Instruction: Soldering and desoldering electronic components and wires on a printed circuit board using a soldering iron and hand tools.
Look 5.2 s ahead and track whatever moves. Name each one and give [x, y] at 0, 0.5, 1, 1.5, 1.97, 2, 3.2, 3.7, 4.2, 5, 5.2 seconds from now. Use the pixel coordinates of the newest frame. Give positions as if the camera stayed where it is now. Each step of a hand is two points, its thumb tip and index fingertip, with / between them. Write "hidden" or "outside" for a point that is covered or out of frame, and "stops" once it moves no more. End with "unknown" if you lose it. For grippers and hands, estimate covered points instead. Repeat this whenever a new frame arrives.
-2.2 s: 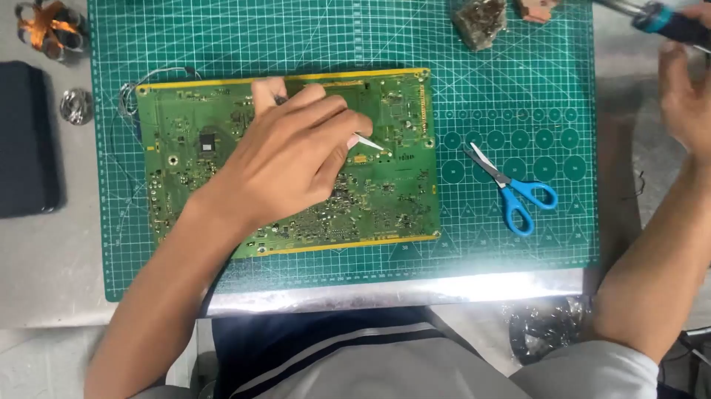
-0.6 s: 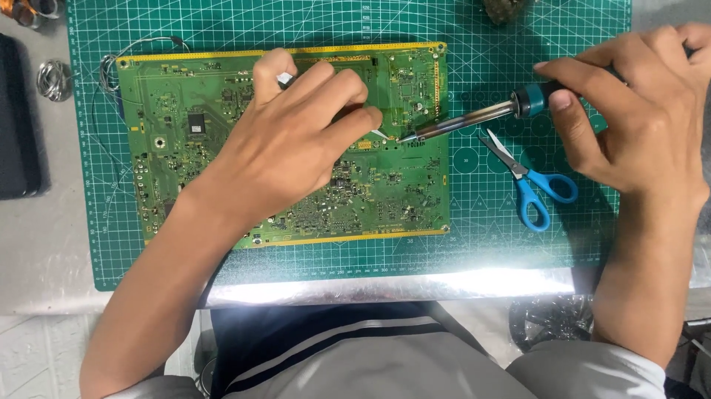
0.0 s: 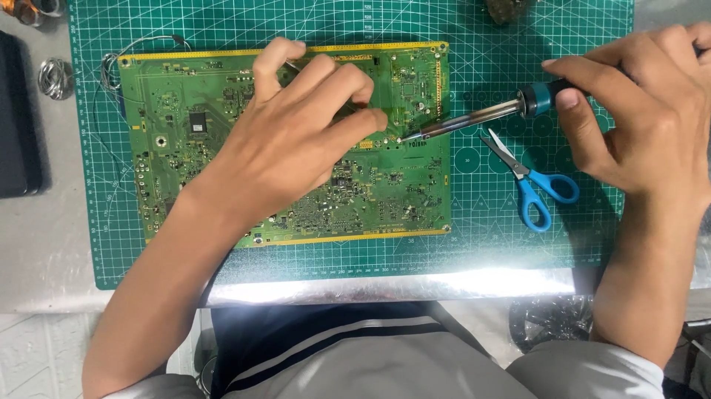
left hand: [335, 106]/[368, 124] [361, 104]/[367, 113] [366, 110]/[367, 131] [373, 109]/[354, 138] [374, 107]/[356, 139] [374, 108]/[357, 139] [367, 102]/[362, 131] [368, 98]/[371, 123] [375, 100]/[370, 128] [375, 101]/[365, 133] [372, 98]/[367, 127]

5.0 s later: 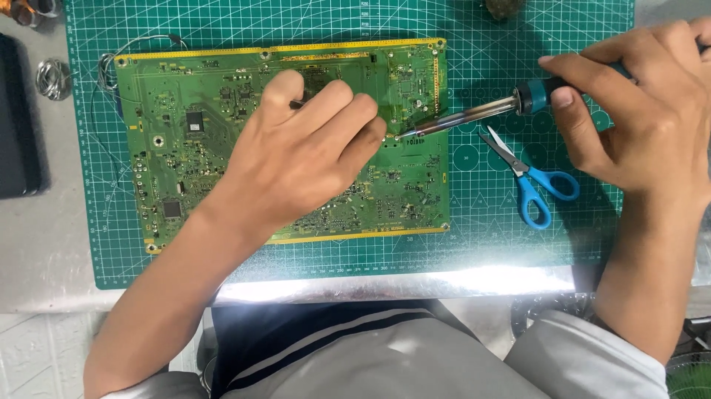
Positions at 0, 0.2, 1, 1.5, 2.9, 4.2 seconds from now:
soldering iron with teal and black handle: [531, 95] [532, 96] [532, 99] [532, 101] [585, 84] hidden
left hand: [367, 100]/[358, 133] [365, 97]/[360, 126] [365, 98]/[365, 123] [364, 96]/[367, 121] [360, 104]/[364, 135] [311, 225]/[305, 221]
right hand: [558, 94]/[547, 61] [559, 95]/[548, 63] [549, 90]/[567, 71] [549, 95]/[565, 75] [610, 79]/[622, 55] unknown

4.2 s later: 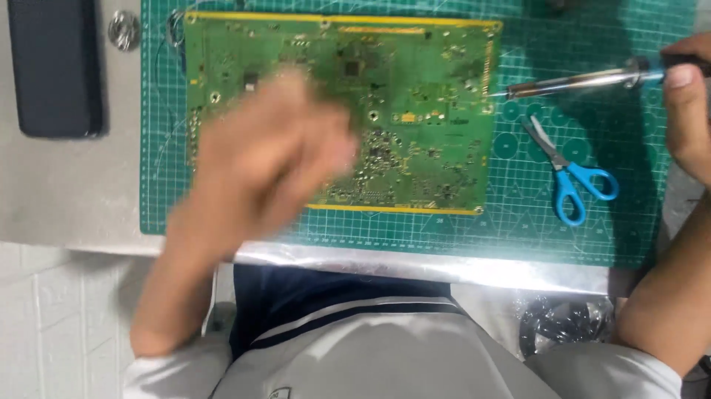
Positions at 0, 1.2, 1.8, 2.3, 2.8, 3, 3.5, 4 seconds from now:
soldering iron with teal and black handle: hidden [640, 71] [641, 62] [599, 75] [577, 87] [572, 86] [578, 91] [575, 92]
metal tweezers: hidden hidden hidden hidden [173, 172] [171, 170] [166, 166] [161, 162]
large green circuit board with yellow edges: [341, 113] [341, 113] [341, 113] [338, 118] [353, 122] stops
left hand: [361, 174]/[353, 172] [222, 285]/[235, 271] [180, 132]/[173, 129] [177, 143]/[184, 133] [188, 151]/[182, 137] [172, 172]/[177, 132] [151, 172]/[183, 142] [159, 169]/[187, 144]

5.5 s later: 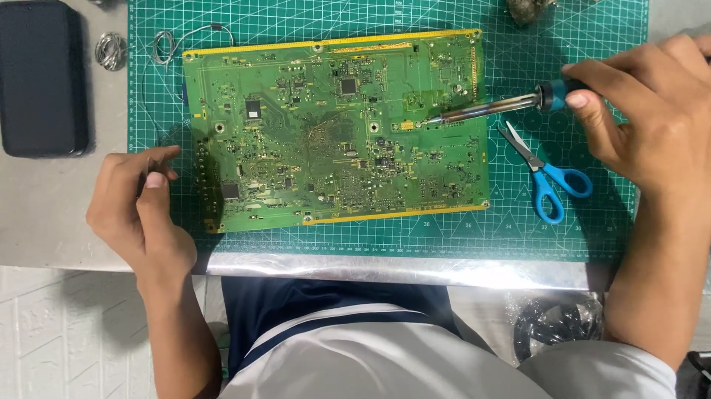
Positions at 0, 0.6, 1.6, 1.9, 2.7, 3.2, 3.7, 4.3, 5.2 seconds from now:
soldering iron with teal and black handle: [552, 95] [553, 97] [555, 97] [553, 97] [510, 106] [508, 110] [551, 99] [532, 105] [538, 108]
right hand: [568, 101]/[570, 70] [569, 101]/[572, 70] [571, 101]/[573, 71] [570, 106]/[573, 69] [527, 109]/[528, 87] [530, 109]/[535, 94] [572, 94]/[572, 85] [545, 120]/[555, 84] [550, 121]/[560, 84]

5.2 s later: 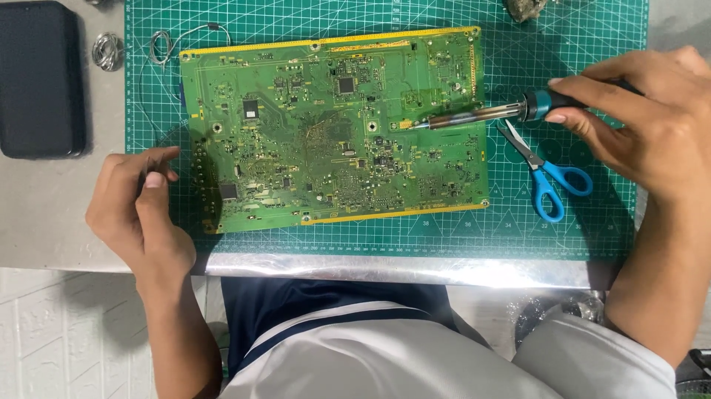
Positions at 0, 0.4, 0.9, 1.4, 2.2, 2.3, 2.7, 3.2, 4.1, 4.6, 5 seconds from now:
soldering iron with teal and black handle: [537, 105] [541, 104] [541, 105] [544, 105] [606, 74] [604, 76] [599, 81] [595, 84] [575, 95] [545, 108] [546, 108]
metal tweezers: [150, 167] [150, 167] [150, 168] [151, 169] [156, 162] [156, 157] [290, 133] hidden hidden hidden hidden
left hand: [153, 173]/[177, 153] [152, 173]/[178, 153] [151, 173]/[178, 153] [153, 174]/[177, 155] [129, 164]/[173, 152] [133, 162]/[173, 156] [283, 139]/[280, 133] [302, 104]/[303, 84] [347, 124]/[345, 137] [364, 119]/[371, 148] [386, 111]/[374, 146]
right hand: [549, 119]/[559, 81] [553, 118]/[563, 79] [553, 119]/[564, 79] [556, 119]/[567, 80] [620, 96]/[632, 53] [616, 97]/[629, 51] [610, 101]/[625, 59] [605, 102]/[620, 60] [587, 114]/[602, 70] [556, 122]/[571, 83] [555, 122]/[571, 83]

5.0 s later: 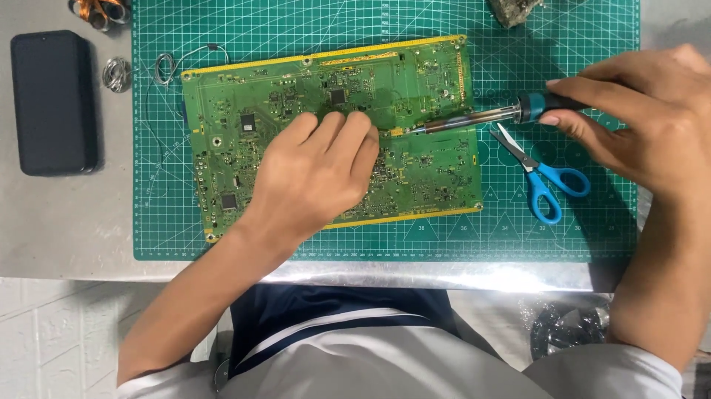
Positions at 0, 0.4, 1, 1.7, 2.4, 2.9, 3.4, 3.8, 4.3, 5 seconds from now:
left hand: [365, 117]/[356, 151] [367, 112]/[365, 144] [372, 110]/[361, 147] [374, 105]/[396, 102] [367, 106]/[404, 94] [366, 108]/[402, 93] [383, 100]/[392, 89] [388, 115]/[388, 89] [392, 120]/[392, 96] [397, 114]/[400, 98]
right hand: [540, 121]/[554, 82] [542, 120]/[556, 81] [540, 122]/[555, 81] [555, 121]/[567, 77] [546, 121]/[558, 79] [546, 123]/[558, 79] [545, 122]/[557, 78] [546, 120]/[558, 77] [547, 121]/[559, 78] [554, 122]/[564, 79]

